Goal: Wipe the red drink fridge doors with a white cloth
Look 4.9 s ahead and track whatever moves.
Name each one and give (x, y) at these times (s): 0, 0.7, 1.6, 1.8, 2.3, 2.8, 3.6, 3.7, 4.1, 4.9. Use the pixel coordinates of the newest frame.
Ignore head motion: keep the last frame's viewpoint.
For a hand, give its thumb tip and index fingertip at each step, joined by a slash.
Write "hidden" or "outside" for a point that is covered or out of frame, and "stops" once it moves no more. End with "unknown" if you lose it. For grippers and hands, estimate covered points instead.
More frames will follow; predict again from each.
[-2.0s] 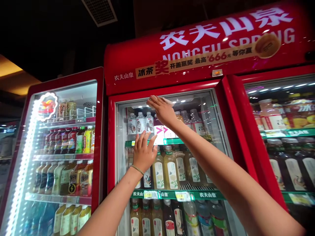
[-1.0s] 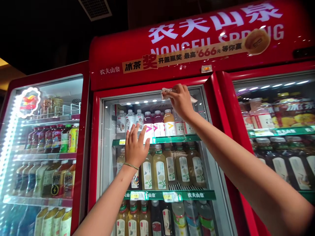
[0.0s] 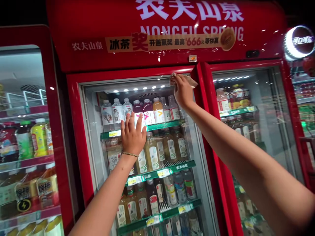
white cloth: (184, 81) (188, 76) (188, 88) (187, 81) (186, 85) (185, 96) (183, 94) (182, 99) (175, 99) (160, 98)
left hand: (144, 128)/(142, 115) (144, 127)/(142, 115) (143, 127)/(142, 115) (143, 127)/(142, 115) (143, 127)/(142, 115) (143, 127)/(142, 115) (143, 127)/(141, 116) (143, 127)/(141, 116) (143, 127)/(142, 116) (140, 126)/(134, 117)
right hand: (178, 84)/(171, 79) (184, 82)/(177, 77) (188, 93)/(182, 81) (188, 93)/(182, 82) (184, 94)/(181, 84) (176, 102)/(172, 91) (170, 105)/(169, 92) (171, 109)/(167, 98) (166, 110)/(160, 99) (154, 108)/(147, 99)

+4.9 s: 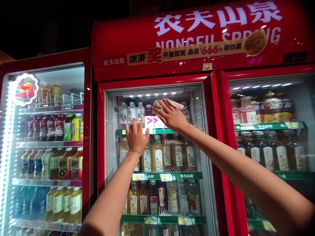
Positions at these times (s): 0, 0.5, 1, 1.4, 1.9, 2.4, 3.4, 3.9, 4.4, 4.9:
white cloth: (168, 105) (177, 104) (199, 107) (198, 121) (193, 125) (202, 131) (202, 139) (204, 154) (199, 154) (205, 159)
left hand: (147, 128)/(143, 119) (146, 128)/(143, 119) (151, 133)/(156, 123) (151, 132)/(156, 122) (152, 133)/(156, 122) (156, 130)/(158, 122) (173, 142)/(183, 136) (173, 144)/(185, 138) stops
right hand: (160, 113)/(155, 104) (167, 114)/(161, 106) (188, 117)/(187, 106) (188, 126)/(187, 115) (183, 134)/(182, 122) (192, 139)/(191, 128) (194, 153)/(192, 138) (192, 158)/(196, 145) (187, 160)/(189, 147) (190, 167)/(194, 154)

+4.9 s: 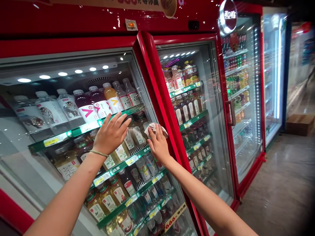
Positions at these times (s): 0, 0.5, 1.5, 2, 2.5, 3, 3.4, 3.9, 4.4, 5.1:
white cloth: (156, 130) (153, 136) (150, 116) (147, 120) (146, 107) (143, 106) (137, 108) (126, 115) (114, 110) (90, 121)
left hand: (126, 130)/(132, 119) (125, 130)/(132, 120) (116, 125)/(119, 116) (116, 126)/(120, 115) (116, 125)/(120, 115) (116, 125)/(120, 116) (115, 128)/(118, 118) (82, 141)/(83, 129) (65, 149)/(58, 135) (44, 157)/(31, 145)
right hand: (147, 142)/(146, 130) (146, 144)/(144, 132) (143, 128)/(140, 116) (139, 130)/(132, 120) (139, 121)/(134, 109) (137, 120)/(131, 108) (133, 121)/(126, 109) (122, 125)/(111, 114) (108, 124)/(93, 113) (89, 133)/(68, 124)

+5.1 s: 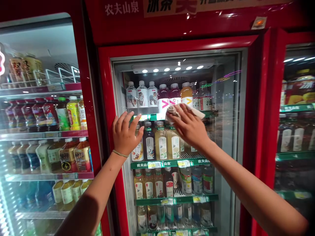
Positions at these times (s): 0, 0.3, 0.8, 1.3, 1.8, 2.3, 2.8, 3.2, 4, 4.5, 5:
white cloth: (185, 111) (180, 111) (164, 114) (166, 106) (151, 103) (135, 107) (137, 121) (147, 125) (175, 134) (209, 125) (217, 121)
left hand: (142, 127)/(141, 115) (140, 127)/(139, 116) (138, 126)/(137, 116) (134, 129)/(135, 119) (128, 139)/(131, 129) (116, 142)/(122, 133) (118, 152)/(124, 144) (118, 154)/(124, 145) (135, 155)/(134, 143) (153, 147)/(149, 135) (153, 147)/(149, 135)
right hand: (175, 122)/(169, 109) (172, 122)/(167, 108) (156, 125)/(146, 114) (153, 119)/(144, 109) (141, 116)/(133, 107) (128, 119)/(119, 110) (128, 130)/(119, 123) (138, 136)/(128, 127) (169, 141)/(161, 131) (194, 136)/(189, 125) (198, 132)/(197, 118)

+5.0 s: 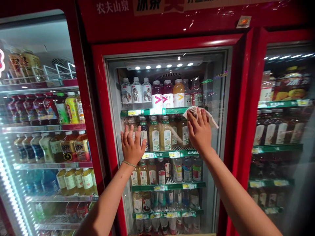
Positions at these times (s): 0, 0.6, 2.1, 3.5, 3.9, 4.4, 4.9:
white cloth: (200, 115) (181, 116) (151, 126) (131, 132) (130, 137) (161, 138) (175, 145)
left hand: (145, 139)/(140, 127) (144, 139)/(140, 128) (130, 151)/(128, 141) (121, 166)/(124, 155) (121, 166)/(124, 155) (128, 164)/(126, 151) (140, 160)/(138, 147)
right hand: (185, 125)/(184, 112) (172, 125)/(170, 112) (144, 139)/(138, 130) (125, 144)/(116, 139) (127, 147)/(118, 142) (151, 148)/(143, 140) (169, 149)/(161, 139)

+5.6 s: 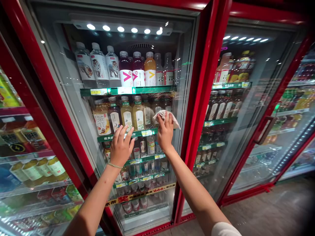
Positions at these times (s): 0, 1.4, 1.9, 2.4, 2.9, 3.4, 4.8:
white cloth: (167, 118) (149, 124) (121, 134) (104, 130) (99, 131) (104, 130) (142, 127)
left hand: (132, 138)/(134, 128) (109, 147)/(107, 136) (90, 153)/(90, 141) (80, 154)/(79, 141) (77, 156)/(78, 142) (76, 155)/(79, 141) (117, 144)/(114, 131)
right hand: (162, 123)/(157, 110) (141, 135)/(133, 127) (117, 140)/(107, 135) (99, 143)/(88, 139) (91, 143)/(81, 137) (96, 137)/(85, 132) (138, 133)/(128, 126)

